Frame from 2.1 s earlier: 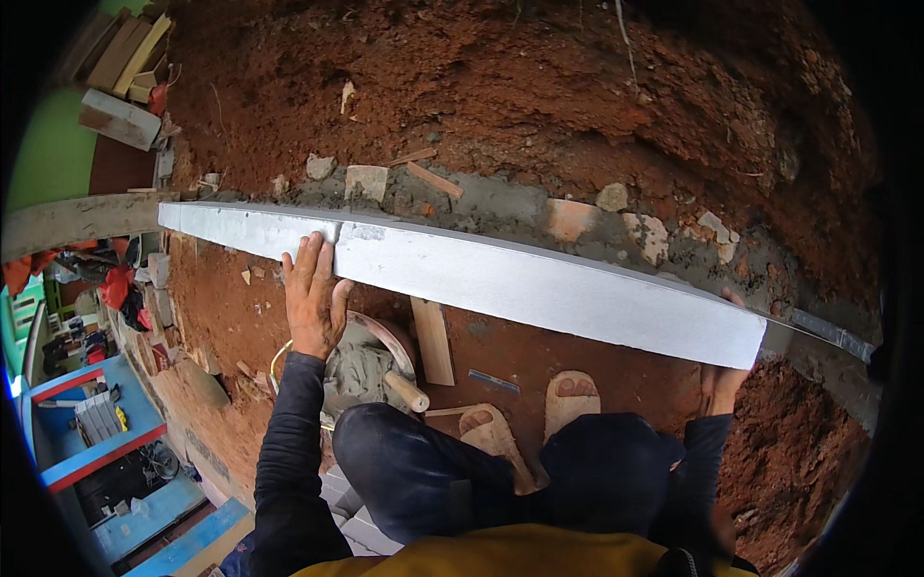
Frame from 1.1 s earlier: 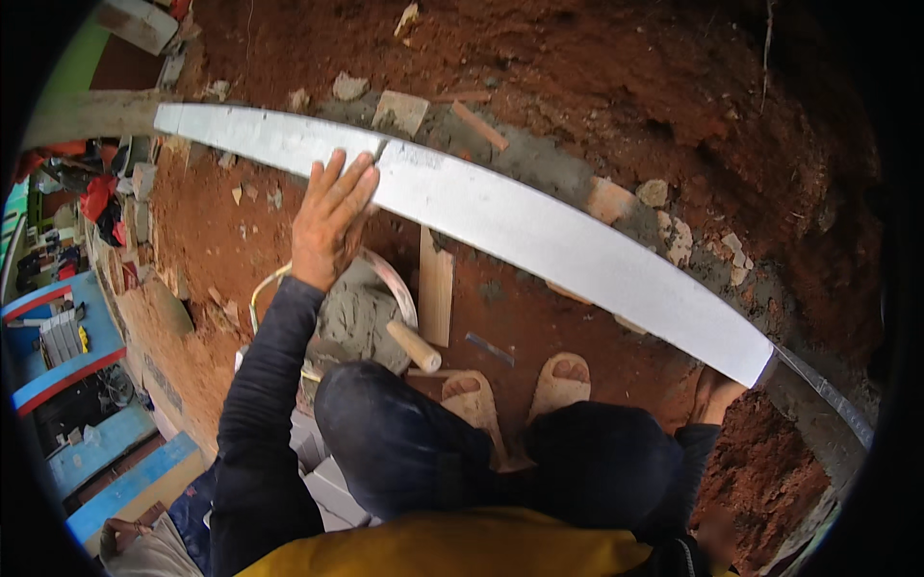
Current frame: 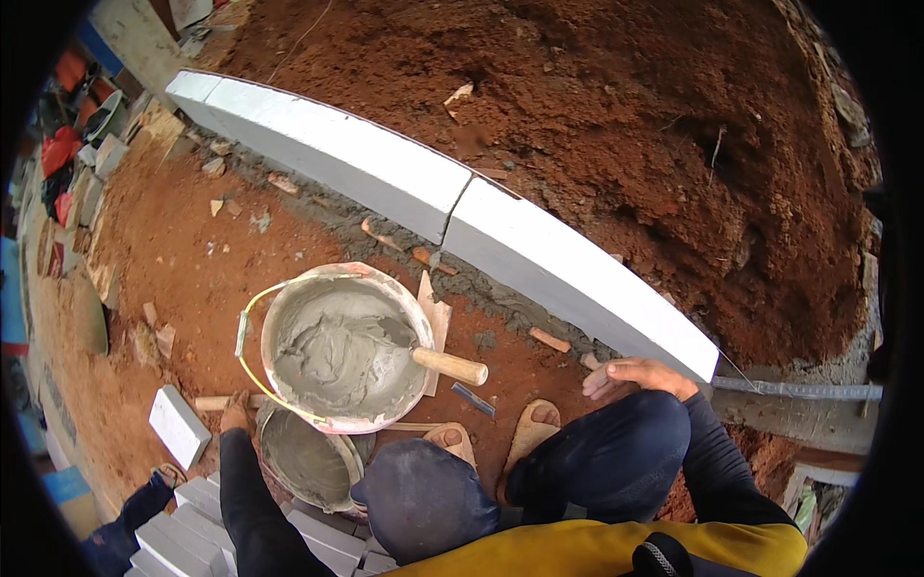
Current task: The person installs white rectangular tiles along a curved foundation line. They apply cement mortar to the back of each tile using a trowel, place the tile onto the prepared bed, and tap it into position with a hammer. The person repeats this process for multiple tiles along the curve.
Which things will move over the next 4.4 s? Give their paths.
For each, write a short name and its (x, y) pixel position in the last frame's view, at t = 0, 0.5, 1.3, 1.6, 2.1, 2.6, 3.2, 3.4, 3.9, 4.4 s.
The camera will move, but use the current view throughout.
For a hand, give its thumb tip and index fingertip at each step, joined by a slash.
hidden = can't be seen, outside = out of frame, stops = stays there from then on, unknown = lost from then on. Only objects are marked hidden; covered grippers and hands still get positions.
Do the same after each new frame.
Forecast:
hatchet with wooden handle: (234, 402) (203, 417) (762, 363) (722, 441) (659, 395) (643, 359) (626, 332) (642, 325) (617, 307) (632, 277)
left hand: (249, 417)/(246, 391) (215, 417)/(207, 402) (533, 284)/(549, 211) (491, 288)/(511, 234) (473, 260)/(501, 233) (484, 280)/(520, 247) (503, 282)/(531, 245) (465, 216)/(421, 164) (468, 214)/(386, 149) (467, 215)/(384, 154)
right hand: (607, 369)/(589, 384) (621, 366)/(607, 375) (777, 353)/(760, 330) (716, 435)/(722, 431) (657, 415)/(660, 399) (647, 377)/(644, 367) (631, 358)/(632, 359) (644, 348)/(637, 340) (618, 329)/(622, 332) (621, 313)/(616, 312)

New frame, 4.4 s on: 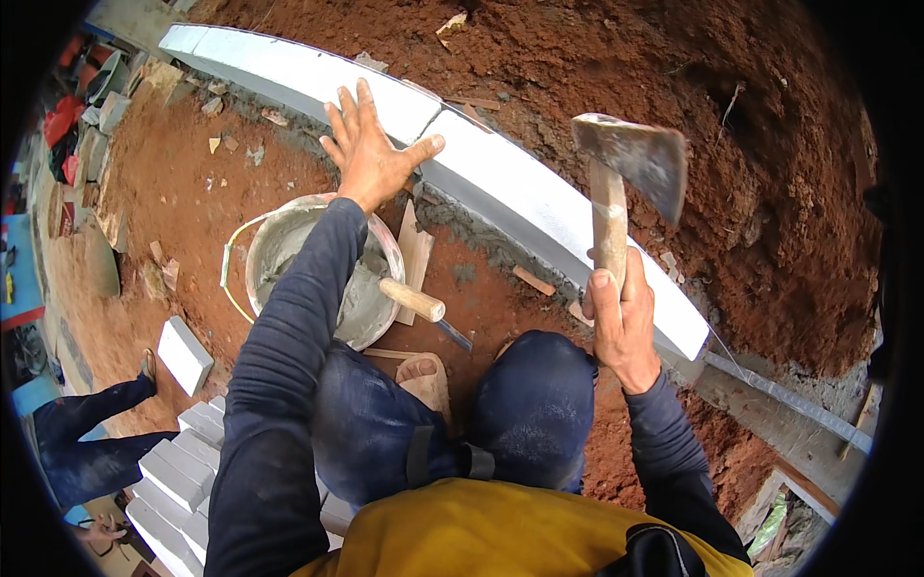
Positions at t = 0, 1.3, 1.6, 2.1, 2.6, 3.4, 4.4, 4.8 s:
hatchet with wooden handle: (611, 231) (662, 347) (676, 391) (651, 390) (661, 392) (631, 429) (594, 272) (611, 256)
left hand: (442, 147)/(360, 87) (581, 271)/(615, 239) (576, 270)/(617, 239) (585, 268)/(626, 244) unknown
right hand: (589, 268)/(590, 265) (650, 373)/(645, 374) (675, 402)/(650, 399) (667, 368)/(646, 379) (677, 368)/(657, 381) (623, 444)/(626, 436) (596, 328)/(608, 323) (601, 311)/(610, 301)

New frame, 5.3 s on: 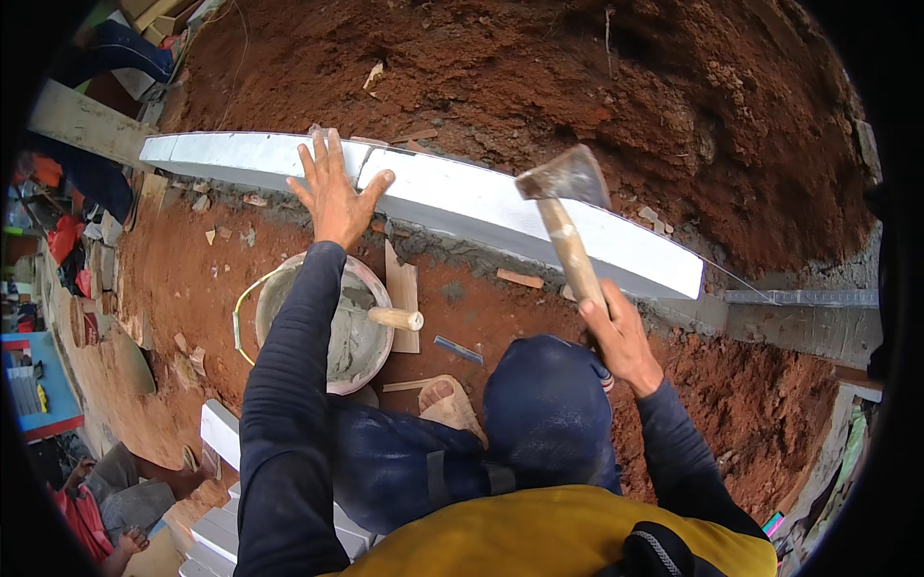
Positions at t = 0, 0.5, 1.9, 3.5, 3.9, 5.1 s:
hatchet with wooden handle: (570, 245) (687, 360) (671, 313) hidden hidden outside
left hand: (396, 176)/(333, 134) (527, 244)/(566, 218) (459, 224)/(487, 192) (485, 214)/(486, 194) (425, 381)/(394, 350) outside
right hand: (587, 299)/(582, 308) (696, 353)/(670, 360) (660, 361)/(670, 351) (654, 330)/(651, 341) (705, 359)/(709, 349) (631, 546)/(667, 470)

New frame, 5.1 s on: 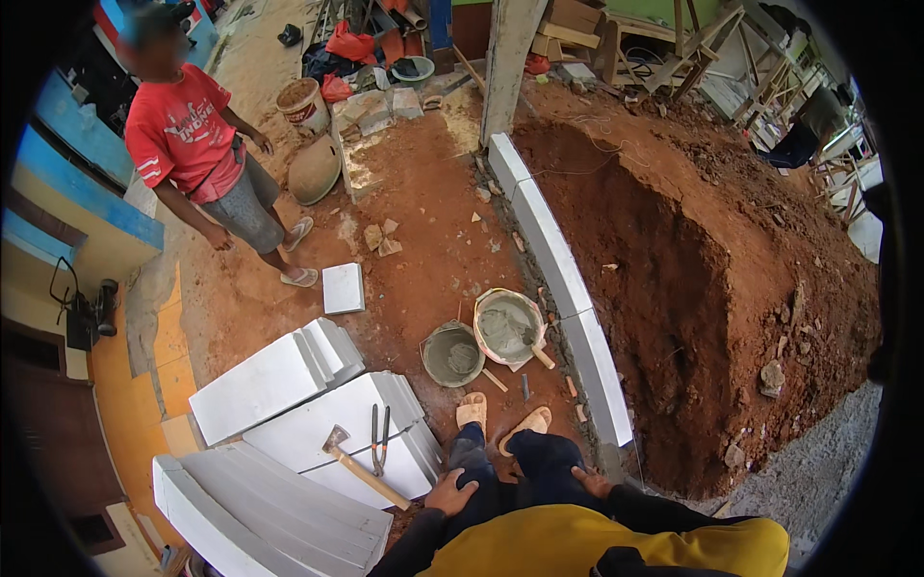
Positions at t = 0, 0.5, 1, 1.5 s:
left hand: (477, 483)/(460, 469) (467, 459)/(453, 447) (391, 397)/(388, 378) (423, 365)/(418, 346)
right hand: (570, 466)/(581, 467) (572, 473)/(573, 478) (487, 527)/(479, 531) (548, 571)/outside

